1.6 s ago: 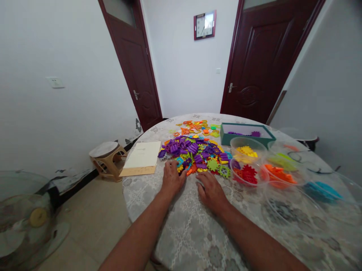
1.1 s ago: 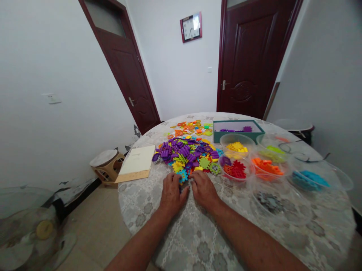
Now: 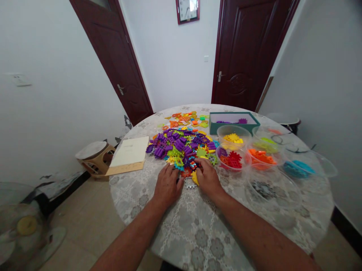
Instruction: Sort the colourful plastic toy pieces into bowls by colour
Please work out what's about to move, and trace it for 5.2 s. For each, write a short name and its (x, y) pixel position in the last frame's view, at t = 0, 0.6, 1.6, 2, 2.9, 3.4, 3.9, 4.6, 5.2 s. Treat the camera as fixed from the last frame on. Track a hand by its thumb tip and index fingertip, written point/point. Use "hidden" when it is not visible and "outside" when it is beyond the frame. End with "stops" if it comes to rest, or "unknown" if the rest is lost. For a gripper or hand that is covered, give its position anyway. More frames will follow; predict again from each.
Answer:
yellow ridged piece: (195, 178) (198, 178) (182, 169) (185, 169) (234, 130) hidden hidden hidden hidden
dark purple gear: (176, 184) (176, 184) (176, 184) (176, 184) (176, 184) (176, 184) (176, 184) (174, 179) (187, 178)
left hand: (183, 178)/(182, 170) (194, 186)/(195, 177) (179, 172)/(178, 164) (180, 172)/(180, 164) (168, 171)/(170, 164) (172, 173)/(175, 166) (174, 172)/(177, 166) (179, 183)/(177, 168) (189, 186)/(187, 168)
right hand: (199, 169)/(193, 161) (198, 180)/(198, 173) (191, 175)/(189, 174) (191, 173)/(188, 169) (236, 132)/(238, 125) (225, 142)/(223, 139) (196, 174)/(189, 168) (196, 168)/(195, 169) (187, 176)/(187, 178)

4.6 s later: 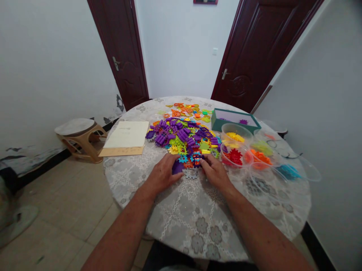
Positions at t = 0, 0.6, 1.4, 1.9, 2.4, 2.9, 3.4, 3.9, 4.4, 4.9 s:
dark purple gear: (177, 168) (192, 169) (273, 170) (253, 146) hidden hidden hidden hidden hidden hidden
small purple piece: hidden hidden hidden hidden hidden hidden hidden (202, 148) (223, 123) hidden
left hand: (181, 172)/(182, 158) (193, 176)/(194, 159) (191, 159)/(191, 154) (185, 149)/(186, 146) (175, 145)/(179, 142) (175, 147)/(179, 142) (178, 148)/(181, 144) (183, 155)/(183, 152) (180, 153)/(181, 153) (177, 152)/(180, 152)
right hand: (201, 160)/(199, 160) (192, 167)/(191, 168) (279, 173)/(274, 168) (254, 147)/(253, 144) (234, 116)/(233, 114) (189, 148)/(195, 144) (200, 151)/(197, 152) (202, 151)/(199, 150) (220, 125)/(218, 125) (196, 153)/(192, 150)

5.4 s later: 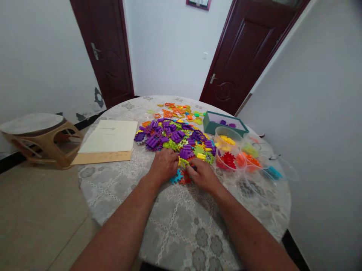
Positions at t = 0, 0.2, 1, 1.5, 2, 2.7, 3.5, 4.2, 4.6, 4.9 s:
lime green toothed piece: (183, 163) (191, 155) hidden hidden hidden hidden hidden hidden hidden hidden
blue square frame piece: (192, 167) (192, 167) (192, 167) (200, 174) (201, 171) (202, 171) (198, 173) (250, 138) (256, 146) hidden
blue toothed frame piece: (177, 177) (177, 177) (178, 176) (176, 176) (174, 177) (182, 166) (195, 168) (253, 138) hidden hidden
left hand: (176, 160)/(176, 163) (183, 165)/(179, 162) (180, 184)/(187, 167) (186, 187)/(190, 167) (174, 186)/(177, 168) (179, 174)/(185, 160) (195, 172)/(197, 155) (191, 171)/(189, 167) (187, 179)/(187, 170) (186, 182)/(188, 167)
right hand: (187, 166)/(187, 169) (193, 159)/(193, 163) (266, 141)/(265, 140) (202, 179)/(200, 168) (201, 178)/(200, 165) (201, 178)/(202, 164) (198, 180)/(197, 163) (254, 143)/(251, 141) (263, 139)/(261, 136) (212, 164)/(206, 159)

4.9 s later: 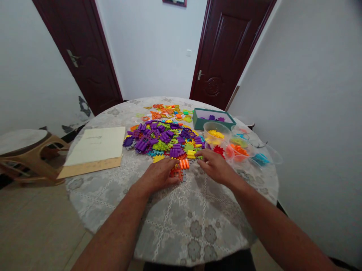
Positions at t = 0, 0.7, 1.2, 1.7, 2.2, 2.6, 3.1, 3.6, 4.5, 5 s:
orange ridged piece: (184, 163) (190, 165) (241, 137) hidden hidden hidden hidden hidden hidden hidden
orange gear: hidden (183, 158) (183, 158) (183, 158) (183, 158) (183, 158) (182, 161) (189, 162) (186, 162) (214, 144)
red-orange square piece: (177, 174) (177, 172) (175, 166) (173, 161) (175, 161) (175, 162) (165, 153) (170, 156) (184, 162) (214, 144)
left hand: (179, 180)/(180, 166) (178, 177)/(181, 165) (175, 163)/(176, 160) (174, 161)/(175, 157) (175, 160)/(175, 160) (173, 163)/(175, 165) (164, 153)/(165, 153) (171, 156)/(172, 155) (178, 165)/(187, 162) (169, 158)/(175, 155)
right hand: (201, 160)/(196, 155) (193, 166)/(192, 165) (242, 139)/(241, 133) (236, 136)/(232, 134) (261, 146)/(254, 142) (247, 148)/(241, 144) (183, 166)/(181, 160) (194, 158)/(191, 157) (191, 161)/(188, 158) (214, 146)/(214, 140)

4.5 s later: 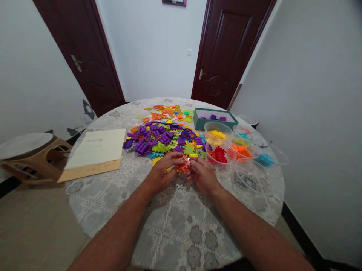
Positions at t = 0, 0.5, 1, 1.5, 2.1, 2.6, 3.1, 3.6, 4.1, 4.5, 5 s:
orange gear: (184, 165) (214, 145) hidden hidden hidden hidden hidden hidden hidden hidden hidden
red-orange square piece: (182, 165) (214, 145) hidden hidden hidden hidden hidden hidden hidden hidden hidden
yellow ridged block: (192, 156) (192, 156) (192, 156) (191, 160) (186, 166) (220, 127) hidden hidden hidden hidden hidden
yellow square frame piece: (173, 168) (173, 168) (173, 168) (175, 163) (180, 170) (219, 130) hidden hidden hidden hidden hidden
purple ridged block: (175, 154) (175, 154) (175, 154) (175, 154) (175, 154) (175, 154) (175, 154) (171, 158) (169, 157) (174, 158) (188, 147)
left hand: (176, 168)/(186, 165) (167, 160)/(173, 158) (171, 169)/(175, 164) (171, 166)/(174, 166) (181, 168)/(185, 165) (160, 156)/(162, 153) (170, 166)/(174, 158) (170, 162)/(170, 160) (164, 153)/(168, 150) (171, 159)/(173, 159) (165, 156)/(167, 157)
right hand: (189, 163)/(187, 160) (214, 147)/(213, 141) (208, 151)/(205, 148) (193, 164)/(190, 154) (183, 172)/(181, 162) (220, 133)/(220, 129) (195, 136)/(194, 133) (181, 154)/(177, 149) (179, 153)/(179, 148) (174, 160)/(175, 153) (189, 152)/(186, 145)

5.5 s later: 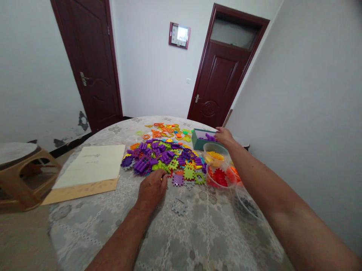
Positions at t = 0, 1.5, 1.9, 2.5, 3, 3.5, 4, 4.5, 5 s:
flat purple square piece: (178, 179) (213, 132) hidden hidden hidden hidden hidden hidden hidden
lime green square piece: (189, 173) (189, 173) (188, 173) (177, 184) (173, 193) (169, 209) stops
red toothed piece: hidden hidden hidden hidden hidden (181, 193) (185, 183) (215, 170) hidden
grey square frame piece: (179, 206) (179, 206) (179, 206) (179, 206) (179, 206) (179, 206) (179, 206) (172, 238) (172, 233)
left hand: (165, 176)/(166, 178) (162, 175)/(162, 176) (162, 175)/(162, 176) (162, 175)/(162, 176) (162, 175)/(163, 177) (162, 175)/(163, 176) (164, 183)/(165, 182) (178, 248)/(176, 230) (170, 246)/(176, 223)
right hand: (211, 135)/(212, 129) (214, 134)/(212, 129) (182, 181)/(185, 169) (177, 188)/(178, 177) (179, 186)/(180, 184) (185, 191)/(182, 185) (190, 183)/(188, 183) (218, 170)/(215, 164) (199, 211)/(189, 205)

